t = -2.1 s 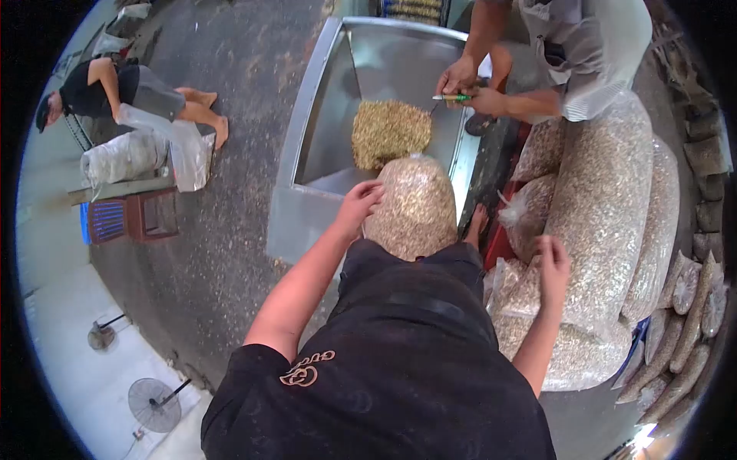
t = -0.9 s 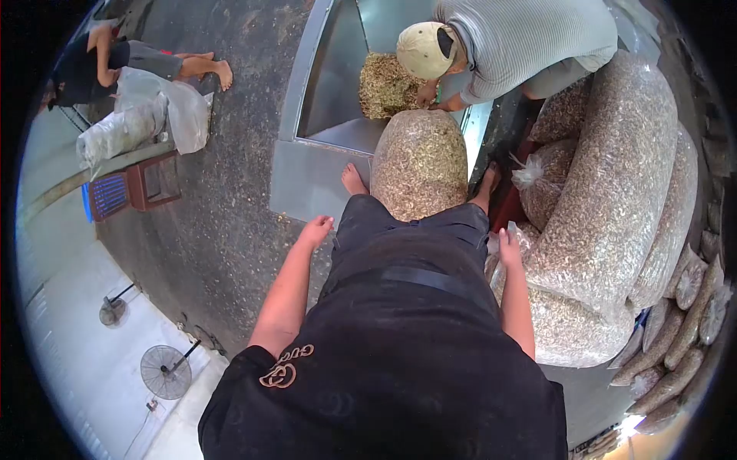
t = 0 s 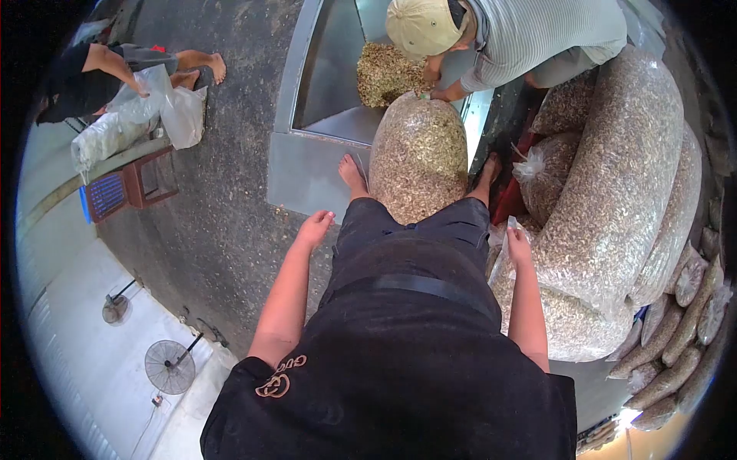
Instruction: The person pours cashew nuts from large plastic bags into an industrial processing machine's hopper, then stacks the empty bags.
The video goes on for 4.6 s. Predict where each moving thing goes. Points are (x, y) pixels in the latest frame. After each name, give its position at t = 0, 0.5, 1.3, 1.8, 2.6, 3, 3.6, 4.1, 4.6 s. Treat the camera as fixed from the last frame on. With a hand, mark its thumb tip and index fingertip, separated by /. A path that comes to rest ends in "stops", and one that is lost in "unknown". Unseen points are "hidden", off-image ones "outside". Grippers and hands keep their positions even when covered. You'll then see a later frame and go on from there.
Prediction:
left hand: (332, 213)/(333, 216) (332, 225)/(335, 227) (330, 243)/(336, 244) (332, 252)/(337, 255) (326, 224)/(330, 231) (311, 186)/(309, 189) (322, 213)/(324, 216) (332, 286)/(335, 283) (297, 309)/(304, 302)
right hand: (507, 227)/(511, 231) (504, 215)/(510, 218) (482, 197)/(489, 199) (472, 184)/(481, 185) (573, 293)/(589, 306) (572, 279)/(568, 288) (551, 237)/(578, 241) (282, 154)/(289, 139) (272, 157)/(276, 145)

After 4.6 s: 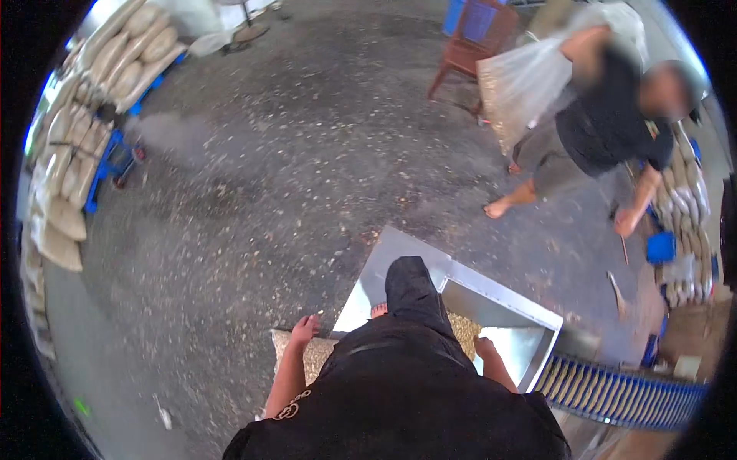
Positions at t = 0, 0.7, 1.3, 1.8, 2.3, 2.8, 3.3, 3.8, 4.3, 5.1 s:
left hand: (311, 318)/(316, 323) (215, 237)/(220, 241) (264, 116)/(268, 122) (279, 217)/(280, 216) (244, 292)/(246, 287) (271, 295)/(272, 287) (243, 314)/(239, 309) (282, 255)/(276, 255) (303, 317)/(298, 313) (257, 296)/(253, 289)
right hand: (470, 339)/(474, 338) (333, 220)/(339, 223) (351, 296)/(352, 302) (206, 336)/(202, 334) (204, 382)/(203, 380) (212, 386)/(210, 384) (259, 423)/(256, 420) (261, 390)/(259, 389) (232, 391)/(228, 385) (239, 410)/(240, 404)

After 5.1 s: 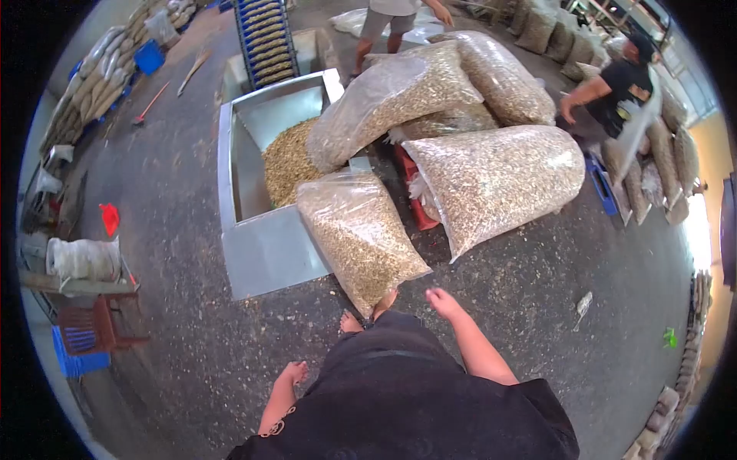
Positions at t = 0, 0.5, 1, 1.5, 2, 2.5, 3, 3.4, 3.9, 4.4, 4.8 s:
left hand: (305, 360)/(306, 366) (309, 344)/(310, 349) (378, 342)/(367, 342) (436, 312)/(425, 309) (495, 250)/(484, 250) (526, 237)/(516, 239) (522, 248)/(515, 256) (519, 224)/(515, 233) (496, 215)/(492, 223) (545, 219)/(537, 225) (587, 186)/(576, 172)
right hand: (426, 293)/(427, 295) (451, 360)/(459, 361) (482, 364)/(481, 364) (508, 391)/(503, 397) (551, 319)/(547, 322) (576, 284)/(573, 290) (594, 213)/(590, 217) (579, 225)/(579, 229) (574, 195)/(571, 199) (597, 210)/(593, 212) (606, 241)/(604, 248)

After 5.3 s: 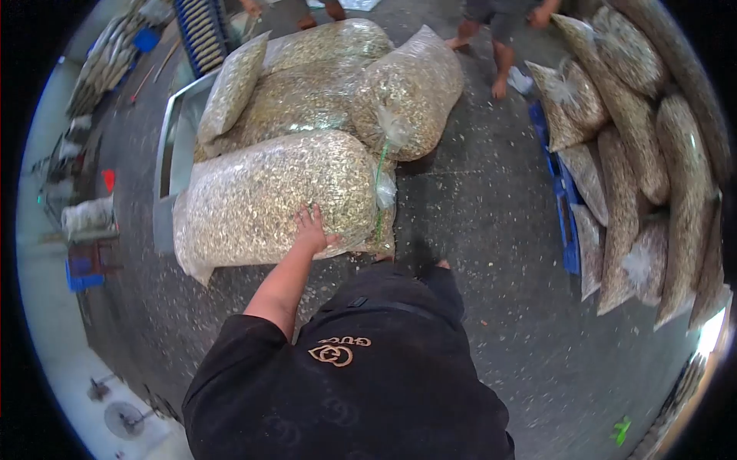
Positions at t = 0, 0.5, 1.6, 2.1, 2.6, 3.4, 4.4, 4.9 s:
left hand: (338, 238)/(314, 204) (357, 325)/(372, 328) (297, 382)/(304, 377) (245, 345)/(250, 345) (182, 256)/(185, 258) (187, 215)/(184, 224) stops
right hand: (453, 334)/(453, 337) (531, 225)/(538, 228) (372, 250)/(383, 244) (278, 170)/(303, 164) (271, 162)/(298, 157) (271, 162)/(293, 158) (275, 165)/(297, 160) (276, 165)/(299, 160)

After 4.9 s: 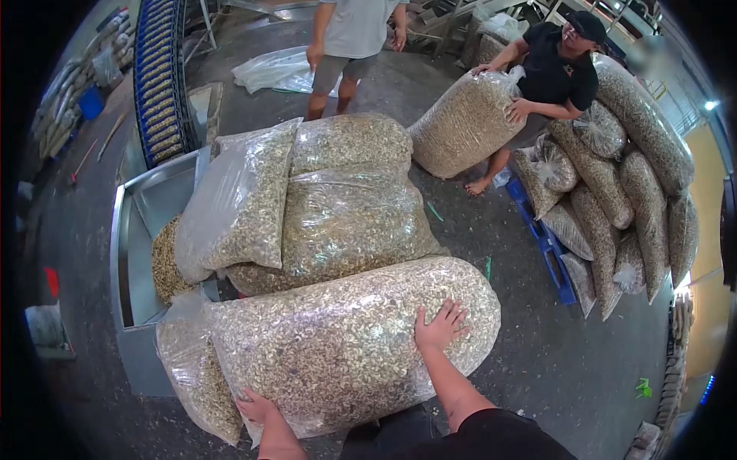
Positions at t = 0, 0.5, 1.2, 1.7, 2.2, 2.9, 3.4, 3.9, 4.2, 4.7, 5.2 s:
large clear plastic bag of cashews: (355, 343) (355, 343) (333, 351) (339, 340) (328, 335) (336, 334) (333, 336) (351, 343) stops
left hand: (243, 388)/(235, 398) (244, 389)/(237, 399) (242, 387)/(234, 397) (240, 394)/(233, 405) (309, 424)/(301, 422) (239, 423)/(247, 425) (236, 407)/(233, 407) stops
right hand: (423, 310)/(452, 299) (421, 309)/(449, 298) (415, 308)/(442, 298) (400, 322)/(409, 309) (253, 412)/(243, 417) (255, 381)/(252, 361) (251, 385)/(248, 361) (251, 384)/(249, 358) (250, 384)/(251, 356) stops

